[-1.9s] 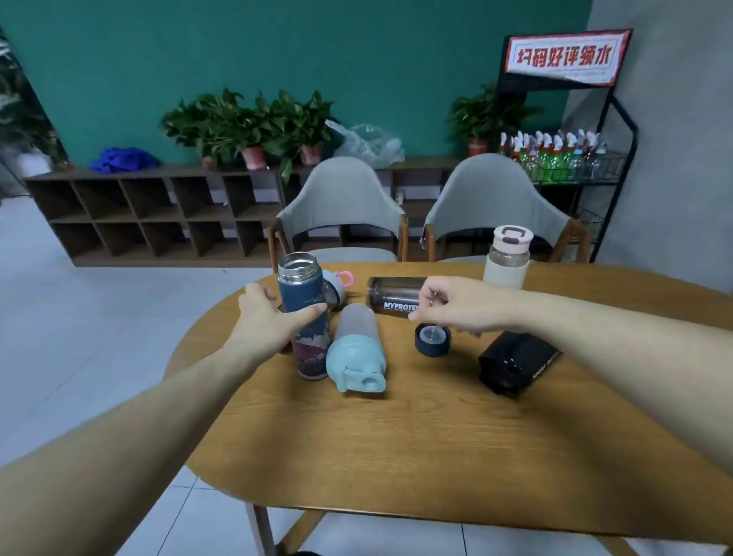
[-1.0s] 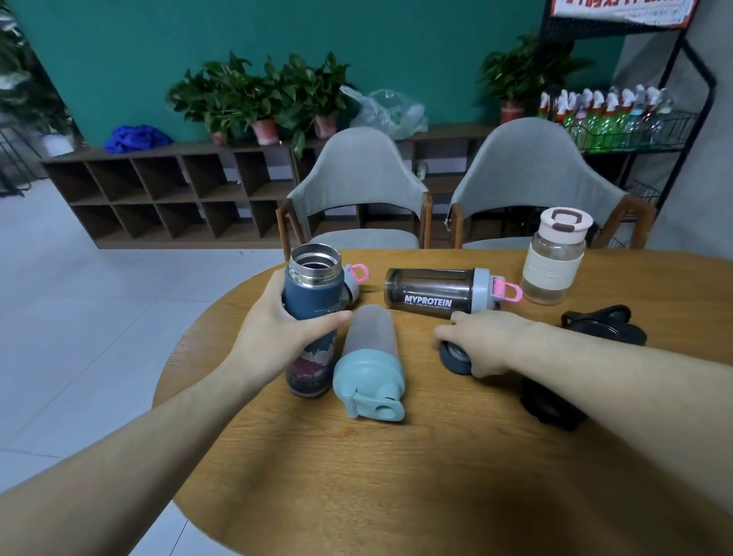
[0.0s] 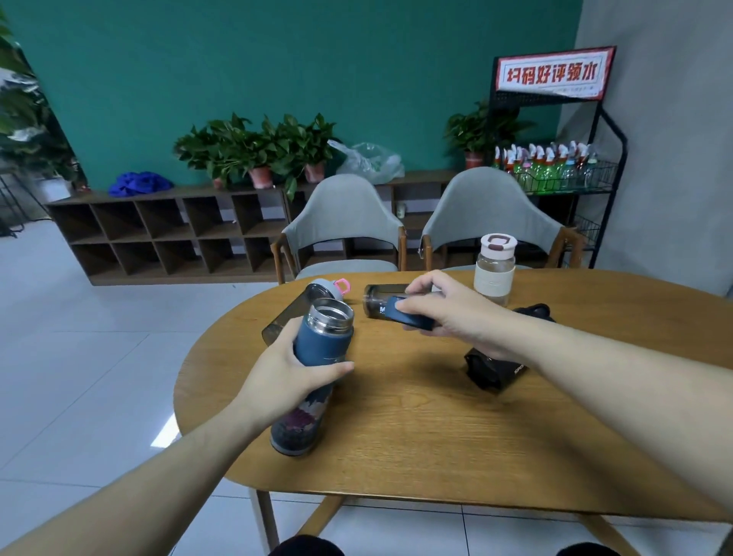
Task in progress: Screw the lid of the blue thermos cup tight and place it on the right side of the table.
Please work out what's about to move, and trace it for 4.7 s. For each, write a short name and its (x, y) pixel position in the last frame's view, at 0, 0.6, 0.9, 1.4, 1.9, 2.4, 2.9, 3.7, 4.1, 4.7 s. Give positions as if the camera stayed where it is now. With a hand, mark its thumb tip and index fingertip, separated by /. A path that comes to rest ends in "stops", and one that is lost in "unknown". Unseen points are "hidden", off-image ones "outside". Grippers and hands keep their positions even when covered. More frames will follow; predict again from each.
blue patterned thermos: (312, 378) (371, 384) (380, 386) (380, 374) (402, 371) (412, 365) (415, 363) (432, 360) (431, 361) (445, 359)
blue thermos lid: (408, 312) (415, 312) (423, 322) (438, 312) (467, 318) (477, 328) (481, 322) (497, 330) (502, 334) (516, 326)
left hand: (352, 366)/(328, 320) (416, 378)/(393, 331) (426, 379)/(407, 332) (431, 370)/(418, 320) (452, 373)/(437, 319) (461, 379)/(449, 322) (465, 374)/(452, 314) (473, 377)/(466, 312) (481, 377)/(473, 317) (494, 377)/(492, 321)
right hand: (393, 306)/(402, 295) (424, 330)/(390, 288) (423, 336)/(400, 299) (433, 312)/(419, 290) (437, 277)/(434, 282) (447, 280)/(452, 309) (472, 320)/(451, 296) (478, 294)/(483, 312) (503, 348)/(468, 306) (501, 332)/(479, 285)

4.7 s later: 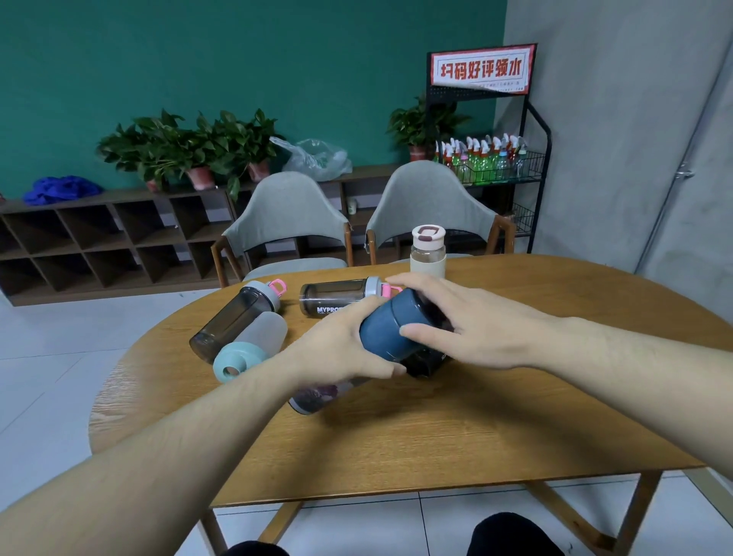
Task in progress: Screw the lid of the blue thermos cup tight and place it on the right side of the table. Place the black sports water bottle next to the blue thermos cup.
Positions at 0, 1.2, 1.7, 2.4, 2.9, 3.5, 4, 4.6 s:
blue patterned thermos: (360, 353) (476, 280) (569, 268) (593, 239) (604, 238) stops
blue thermos lid: (416, 315) (510, 209) (584, 199) (603, 191) (614, 195) stops
black sports bottle: (431, 355) (431, 355) (431, 355) (448, 318) (525, 261) (557, 248) (559, 250) (548, 262)
left hand: (405, 367)/(403, 311) (520, 288)/(498, 234) (486, 270)/(464, 256) (485, 306)/(457, 273) (552, 253)/(524, 214) (581, 245)/(545, 211) (587, 246)/(552, 212) (535, 244)/(515, 222)
right hand: (403, 322)/(386, 277) (470, 241)/(494, 214) (555, 231)/(585, 206) (579, 213)/(607, 196) (593, 217)/(619, 200) (591, 219)/(616, 200) (604, 209)/(600, 190) (549, 221)/(538, 205)

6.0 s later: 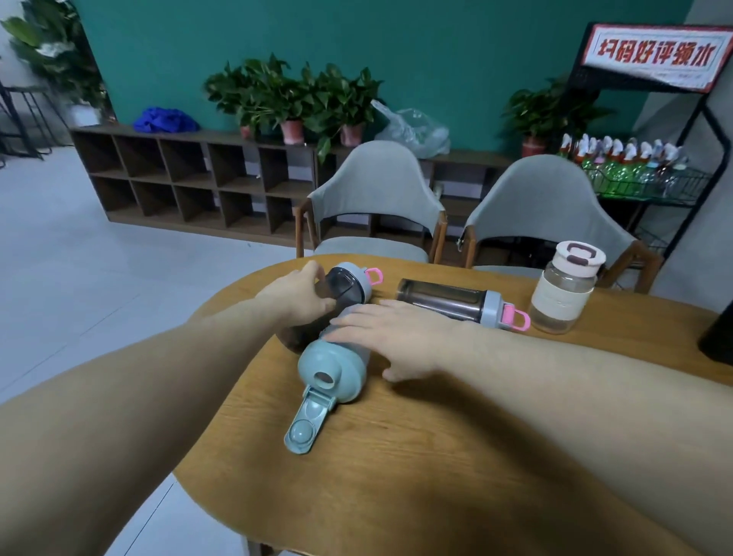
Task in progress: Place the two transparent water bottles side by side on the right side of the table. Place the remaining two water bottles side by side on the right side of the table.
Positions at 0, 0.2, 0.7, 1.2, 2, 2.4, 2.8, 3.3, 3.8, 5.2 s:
translucent shaker with teal lid: (340, 355) (332, 357) (348, 361) (489, 353) outside outside outside outside outside outside
smoky MYPROTEIN shaker with grey and pink lid: (323, 305) (323, 303) (316, 299) (367, 281) outside outside outside outside outside outside
left hand: (336, 299)/(322, 276) (341, 305)/(317, 275) (336, 313)/(302, 262) (410, 294)/(362, 262) outside outside outside outside outside (560, 337)/(522, 270)
right hand: (384, 369)/(324, 329) (364, 379)/(310, 327) (363, 390)/(321, 328) (477, 383)/(497, 292) outside outside outside outside outside (618, 315)/(646, 286)

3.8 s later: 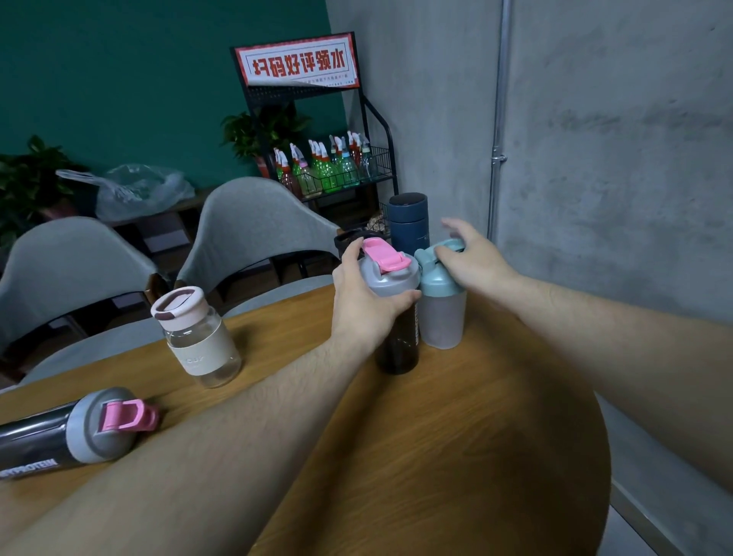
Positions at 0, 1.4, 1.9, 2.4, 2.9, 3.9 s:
smoky MYPROTEIN shaker with grey and pink lid: (392, 312) (376, 304) stops
smoky MYPROTEIN shaker with grey and pink lid: (52, 438) (50, 438) (100, 422) (95, 383) (185, 351) (419, 352)
small clear bottle with white sleeve and pale pink lid: (198, 338) (198, 338) (197, 338) (200, 352) (272, 370) (504, 337)
left hand: (418, 297)/(366, 238) (94, 446)/(61, 373) (86, 466)/(106, 378) (88, 411)/(74, 349) (161, 370)/(134, 315) (470, 358)/(408, 316)
right hand: (439, 246)/(438, 219) (136, 391)/(200, 326) (150, 353)/(215, 297) (155, 365)/(202, 323) (218, 393)/(269, 317) (479, 356)/(504, 298)

